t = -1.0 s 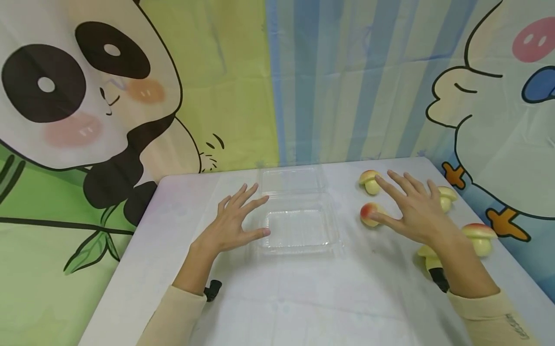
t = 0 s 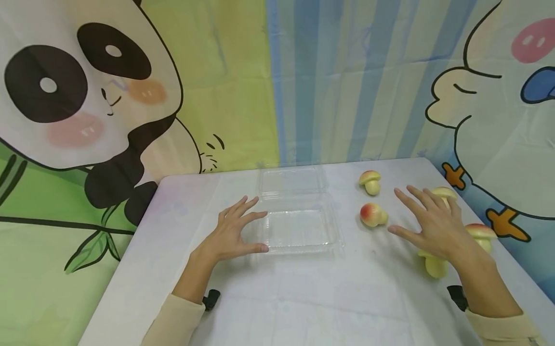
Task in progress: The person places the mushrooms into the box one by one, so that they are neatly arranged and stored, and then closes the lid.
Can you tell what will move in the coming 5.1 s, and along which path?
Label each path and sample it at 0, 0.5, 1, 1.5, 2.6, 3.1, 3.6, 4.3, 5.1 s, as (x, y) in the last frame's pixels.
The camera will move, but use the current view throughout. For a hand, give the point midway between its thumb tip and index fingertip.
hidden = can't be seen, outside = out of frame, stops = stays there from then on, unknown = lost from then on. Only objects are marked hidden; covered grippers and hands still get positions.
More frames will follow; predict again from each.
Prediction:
yellow toy mushroom with red-tinted cap: (434, 262) (434, 262) (434, 262) (434, 262) (434, 262) (434, 262) (432, 252) (422, 242) (413, 229)
right hand: (392, 211) (402, 220) (412, 227) (417, 230) (424, 239) (428, 243) (426, 244) (419, 234) (411, 222)

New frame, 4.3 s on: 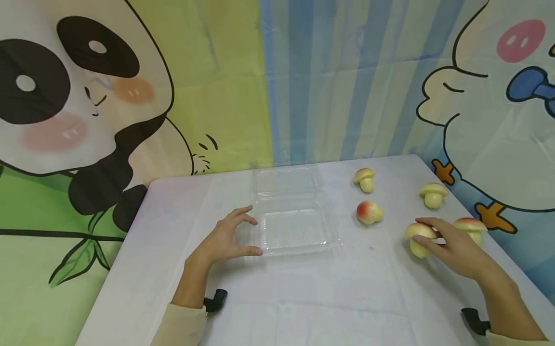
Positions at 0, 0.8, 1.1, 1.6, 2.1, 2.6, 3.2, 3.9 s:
yellow toy mushroom with red-tinted cap: (421, 238) (412, 226) (404, 224) (397, 217) (390, 211) (382, 205) (370, 201) (352, 192)
right hand: (416, 230) (408, 219) (400, 219) (394, 213) (388, 206) (379, 200) (367, 195) (349, 187)

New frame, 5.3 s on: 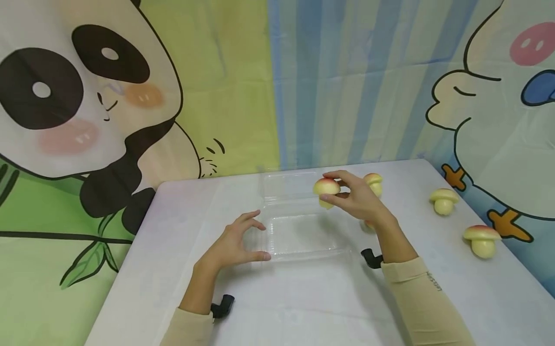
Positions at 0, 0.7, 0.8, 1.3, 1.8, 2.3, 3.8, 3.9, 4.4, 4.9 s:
yellow toy mushroom with red-tinted cap: (327, 191) (303, 199) (301, 200) (290, 205) (281, 213) (277, 218) stops
right hand: (322, 187) (297, 198) (294, 199) (282, 204) (272, 212) (270, 217) (276, 214) (276, 215) (284, 215) (296, 212)

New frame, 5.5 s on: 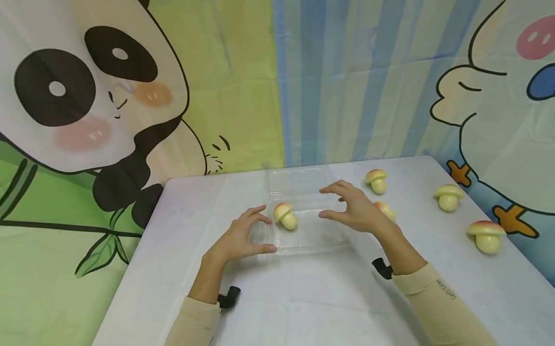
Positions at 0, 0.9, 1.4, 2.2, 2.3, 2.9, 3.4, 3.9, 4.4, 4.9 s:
yellow toy mushroom with red-tinted cap: (384, 211) (384, 211) (384, 211) (384, 211) (384, 211) (380, 214) (380, 216) (376, 216) (372, 207) (369, 203)
right hand: (319, 205) (342, 206) (355, 209) (369, 216) (371, 217) (377, 217) (378, 218) (376, 218) (373, 208) (370, 204)

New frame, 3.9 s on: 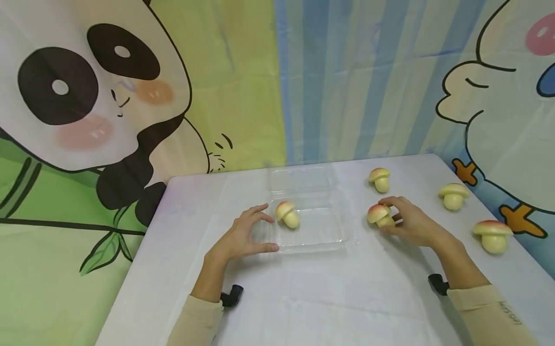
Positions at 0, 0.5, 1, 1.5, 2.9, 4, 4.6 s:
yellow toy mushroom with red-tinted cap: (380, 215) (376, 206) (373, 203) (368, 195) (336, 186) (309, 195) (307, 201)
right hand: (380, 217) (376, 207) (374, 203) (369, 195) (338, 189) (310, 197) (307, 202)

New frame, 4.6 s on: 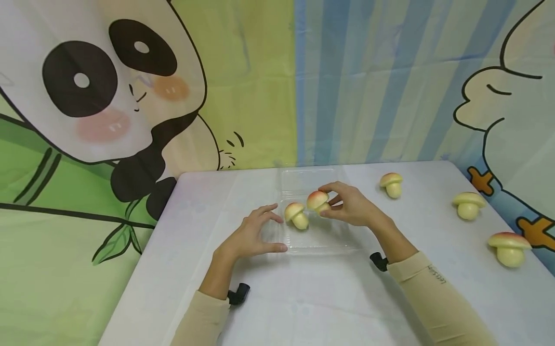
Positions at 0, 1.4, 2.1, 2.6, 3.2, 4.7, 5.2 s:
yellow toy mushroom with red-tinted cap: (318, 203) (315, 212) stops
right hand: (318, 204) (314, 213) (314, 211) (319, 209) (326, 202) (366, 182) (374, 180)

